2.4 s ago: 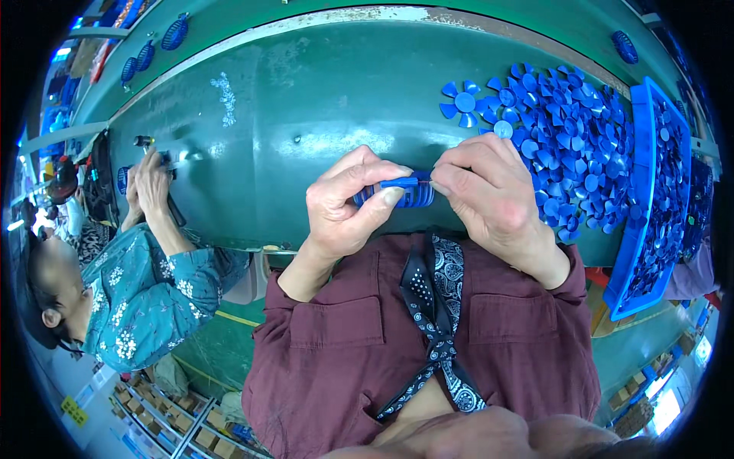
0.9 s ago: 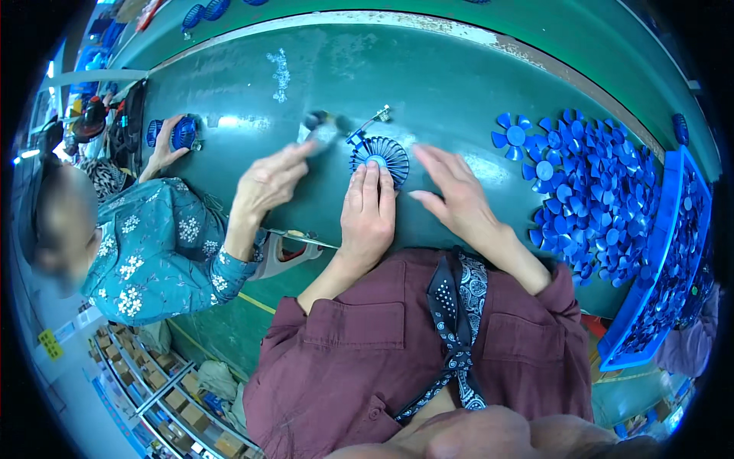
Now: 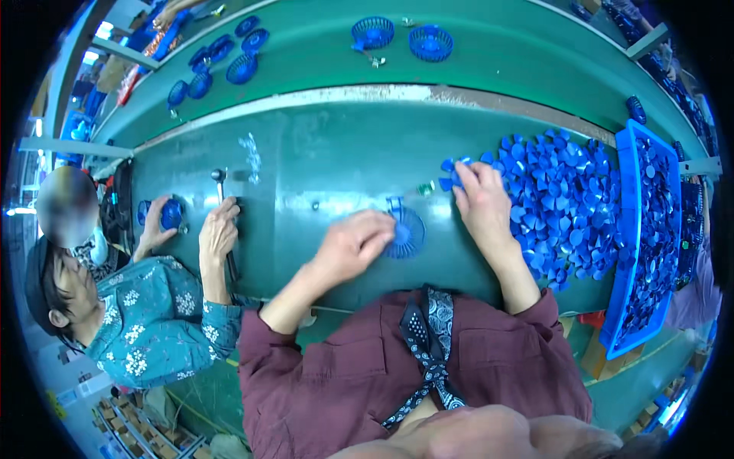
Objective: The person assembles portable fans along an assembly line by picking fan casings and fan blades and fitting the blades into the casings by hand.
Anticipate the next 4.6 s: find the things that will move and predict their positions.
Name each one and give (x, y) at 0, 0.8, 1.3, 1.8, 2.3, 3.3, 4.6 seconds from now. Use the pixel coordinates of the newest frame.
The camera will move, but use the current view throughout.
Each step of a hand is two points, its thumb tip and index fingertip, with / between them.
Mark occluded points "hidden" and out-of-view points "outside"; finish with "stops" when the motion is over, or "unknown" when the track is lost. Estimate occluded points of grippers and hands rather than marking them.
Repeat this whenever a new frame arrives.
blue fan casing with wired circuit board: (431, 44) (417, 69) (370, 163) (387, 181) (377, 188) (475, 91) (475, 91)
blue fan casing with wired circuit board: (373, 32) (338, 90) (314, 137) (310, 154) (310, 154) (310, 154) (364, 174)
blue plastic fan blade: (458, 176) (450, 178) (459, 177) (394, 211) (373, 188) (475, 91) (475, 91)
blue plastic fan blade: hidden hidden hidden hidden hidden (488, 168) (467, 162)
left hand: (388, 237)/(387, 227) (392, 54)/(394, 50) (349, 142)/(345, 135) (377, 158)/(396, 158) (393, 165)/(393, 153) (302, 148)/(288, 138) (361, 167)/(373, 161)
right hand: (460, 191)/(462, 167) (445, 197)/(447, 174) (455, 186)/(465, 161) (416, 212)/(416, 185) (405, 184)/(404, 150) (492, 179)/(497, 162) (467, 177)/(465, 155)

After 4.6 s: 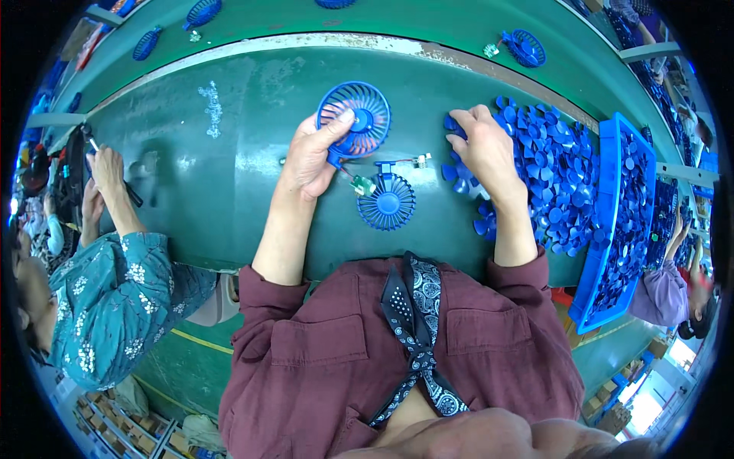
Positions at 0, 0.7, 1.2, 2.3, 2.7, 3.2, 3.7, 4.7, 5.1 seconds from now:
blue fan casing with wired circuit board: (354, 118) (356, 114) (360, 119) (639, 110) stops
blue fan casing with wired circuit board: (335, 2) (335, 2) (335, 2) outside (436, 104) (412, 99) (501, 142) (473, 152) (624, 57)
blue plastic fan blade: (458, 125) (438, 123) (358, 113) (639, 110) stops
blue plastic fan blade: hidden (457, 181) (457, 181) (467, 191) (480, 168) (539, 177) (483, 149) (468, 149) (624, 57)
left hand: (347, 113)/(359, 109) (340, 101)/(358, 107) (369, 114)/(366, 104) (398, 21)/(407, 7) (397, 91)/(387, 77) (353, 76)/(348, 80) (389, 108)/(405, 116) (401, 130)/(396, 116) (379, 101)/(378, 91)
right hand: (457, 140)/(457, 117) (439, 137)/(449, 112) (381, 132)/(382, 97) (451, 187)/(450, 175) (443, 177)/(452, 161) (456, 164)/(471, 144) (417, 159)/(427, 133) (401, 139)/(405, 130) (504, 111)/(512, 93)

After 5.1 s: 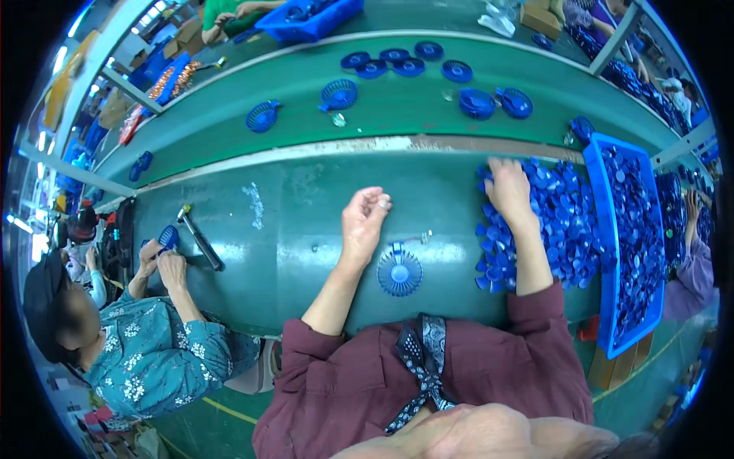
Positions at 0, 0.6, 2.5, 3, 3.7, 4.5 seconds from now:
blue fan casing with wired circuit board: (338, 94) (350, 103) (385, 226) (396, 228) (487, 118) (487, 118)
blue fan casing with wired circuit board: (263, 116) (263, 116) (263, 116) (263, 116) (335, 125) (380, 204)
blue plastic fan blade: (489, 178) (441, 221) (399, 215) (399, 224) (487, 118) (487, 118)
left hand: (384, 199)/(383, 191) (362, 119)/(363, 115) (415, 202)/(408, 194) (402, 216)/(397, 207) (336, 138)/(336, 131) (353, 185)/(348, 183)
right hand: (490, 182)/(493, 163) (447, 229)/(445, 212) (427, 206)/(426, 183) (408, 224)/(419, 218) (509, 225)/(517, 199) (448, 221)/(453, 208)

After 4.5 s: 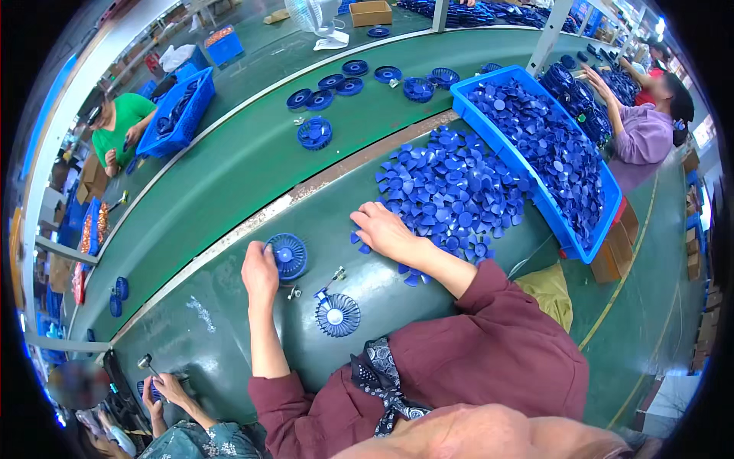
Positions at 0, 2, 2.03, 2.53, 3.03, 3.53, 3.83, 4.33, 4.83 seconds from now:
blue fan casing with wired circuit board: (337, 314) (337, 314) (337, 314) (331, 284) (311, 288) (311, 287) (313, 293) (304, 302) (315, 306)
blue fan casing with wired circuit board: (286, 256) (289, 265) (290, 253) (284, 180) stops
blue plastic fan blade: (362, 239) (289, 263) (290, 252) (284, 179) stops
left hand: (268, 249)/(264, 250) (305, 267)/(294, 257) (300, 266)/(287, 255) (354, 301)/(331, 262) (305, 307)/(313, 289) (335, 296)/(314, 267) (332, 301)/(312, 273) (324, 319)/(300, 282) (307, 306)/(317, 285)
right hand: (360, 235)/(357, 222) (320, 254)/(324, 245) (319, 245)/(324, 237) (394, 197)/(392, 180) (406, 225)/(401, 205) (355, 257)/(346, 241) (346, 285)/(341, 273) (338, 296)/(335, 290) (336, 283)/(334, 280)

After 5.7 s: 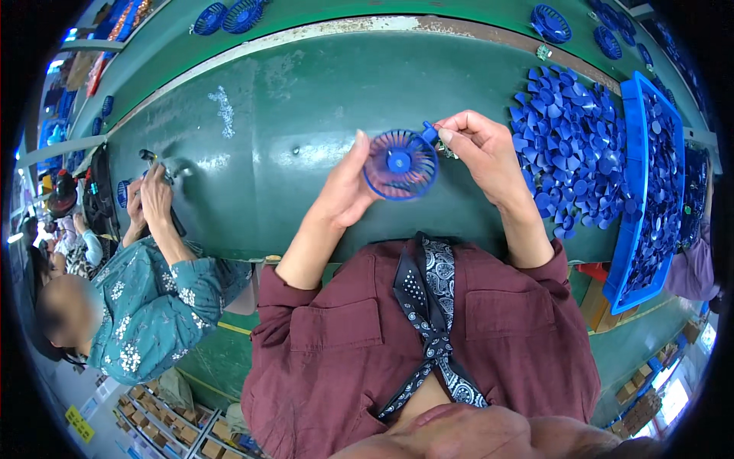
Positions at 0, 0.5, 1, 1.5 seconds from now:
blue fan casing with wired circuit board: (400, 164) (374, 130) (384, 133) (395, 154)
left hand: (362, 129)/(404, 138) (394, 167)/(378, 133) (390, 171)/(384, 148) (392, 170)/(392, 153)
right hand: (444, 134)/(439, 135) (426, 168)/(423, 168) (413, 178)/(416, 178) (417, 181)/(414, 170)

